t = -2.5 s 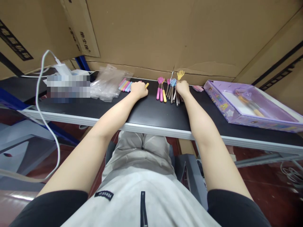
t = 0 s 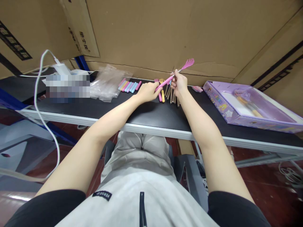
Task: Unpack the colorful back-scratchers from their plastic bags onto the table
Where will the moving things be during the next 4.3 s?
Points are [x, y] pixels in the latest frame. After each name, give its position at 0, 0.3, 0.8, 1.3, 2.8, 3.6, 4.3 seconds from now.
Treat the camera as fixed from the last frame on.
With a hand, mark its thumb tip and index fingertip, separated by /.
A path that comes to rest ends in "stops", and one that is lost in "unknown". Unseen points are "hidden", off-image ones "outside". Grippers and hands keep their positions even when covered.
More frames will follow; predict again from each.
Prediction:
pink-headed metal back-scratcher: [178, 72] [174, 71] [175, 74] hidden [169, 91] hidden hidden
pink handle sleeve: [163, 84] [164, 82] [165, 82] [156, 84] hidden hidden hidden
pink-headed metal back-scratcher: [159, 89] [159, 89] [159, 89] [159, 89] [155, 86] [170, 73] [176, 71]
pink handle sleeve: [160, 97] [160, 97] [160, 97] [160, 97] [154, 95] [161, 86] [165, 82]
left hand: [160, 88]/[157, 90] [160, 86]/[157, 91] [163, 86]/[159, 92] [155, 87]/[151, 93] [157, 96]/[156, 96] [158, 92]/[162, 88] [164, 85]/[161, 90]

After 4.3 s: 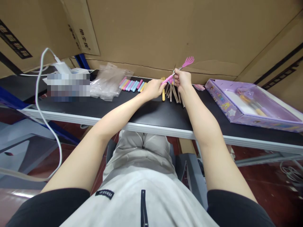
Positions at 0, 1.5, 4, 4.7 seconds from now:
pink-headed metal back-scratcher: [179, 69] [188, 74] hidden [179, 91]
pink handle sleeve: [167, 80] [173, 83] [151, 87] hidden
left hand: [166, 84]/[162, 89] [167, 88]/[163, 91] [150, 87]/[147, 88] [162, 97]/[158, 95]
right hand: [172, 67]/[177, 74] [189, 71]/[192, 75] unknown

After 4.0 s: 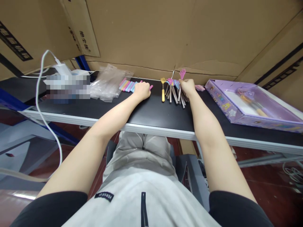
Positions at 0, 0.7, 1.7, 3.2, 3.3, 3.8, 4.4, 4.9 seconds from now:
yellow-headed metal back-scratcher: [163, 88] [162, 87] [175, 68] [181, 77] [178, 80] [177, 90] stops
yellow handle sleeve: [163, 96] [161, 94] [165, 83] [150, 89] stops
left hand: [150, 88]/[146, 88] [162, 97]/[158, 96] [163, 88]/[159, 90] [150, 89]/[146, 89] [150, 89]/[146, 89] [150, 89]/[147, 92] [150, 89]/[147, 90] [149, 91]/[148, 88]

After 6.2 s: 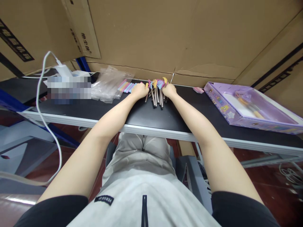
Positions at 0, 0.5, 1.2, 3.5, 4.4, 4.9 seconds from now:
yellow-headed metal back-scratcher: [165, 90] [164, 83] [170, 86] [185, 76] [177, 80] [177, 80]
yellow handle sleeve: [147, 86] [145, 85] [159, 97] [162, 87] [161, 86] [163, 86]
left hand: [146, 87]/[144, 90] [144, 87]/[143, 89] [157, 95]/[156, 106] [158, 88]/[154, 89] [157, 87]/[155, 89] [160, 88]/[157, 89]
right hand: [163, 87]/[163, 88] [162, 83]/[159, 85] [168, 86]/[168, 88] [178, 68]/[176, 78] [171, 72]/[171, 81] [172, 71]/[173, 82]

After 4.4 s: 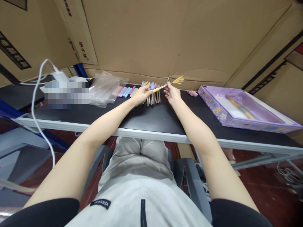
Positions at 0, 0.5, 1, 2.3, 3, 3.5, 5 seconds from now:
yellow-headed metal back-scratcher: [170, 84] [171, 84] [166, 81] [171, 96] [171, 96] [171, 96] [163, 79]
yellow handle sleeve: [156, 90] [158, 90] [157, 90] [173, 104] [173, 103] [173, 103] [160, 96]
left hand: [152, 91]/[150, 92] [155, 92]/[152, 93] [154, 90]/[154, 93] [140, 91]/[141, 92] [140, 91]/[139, 90] [141, 91]/[139, 90] unknown
right hand: [165, 77]/[165, 85] [166, 76]/[167, 86] [156, 82]/[159, 88] [170, 92]/[173, 94] [174, 97]/[175, 96] [174, 98]/[175, 96] [157, 80]/[160, 83]

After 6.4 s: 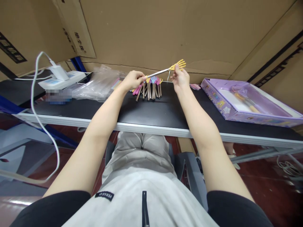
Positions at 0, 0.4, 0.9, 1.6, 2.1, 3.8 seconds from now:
yellow-headed metal back-scratcher: [164, 71] [166, 70] [161, 72] [166, 71] [162, 71] [160, 77]
yellow handle sleeve: [142, 79] [127, 74] [140, 78] [127, 74] [140, 76] [149, 94]
left hand: [145, 79]/[143, 83] [130, 73]/[129, 77] [144, 77]/[144, 81] [133, 73]/[132, 77] [142, 75]/[142, 79] [156, 84]/[154, 91]
right hand: [178, 57]/[176, 68] [201, 57]/[196, 71] [170, 61]/[169, 72] [200, 56]/[192, 70] [175, 58]/[174, 71] [154, 80]/[158, 82]

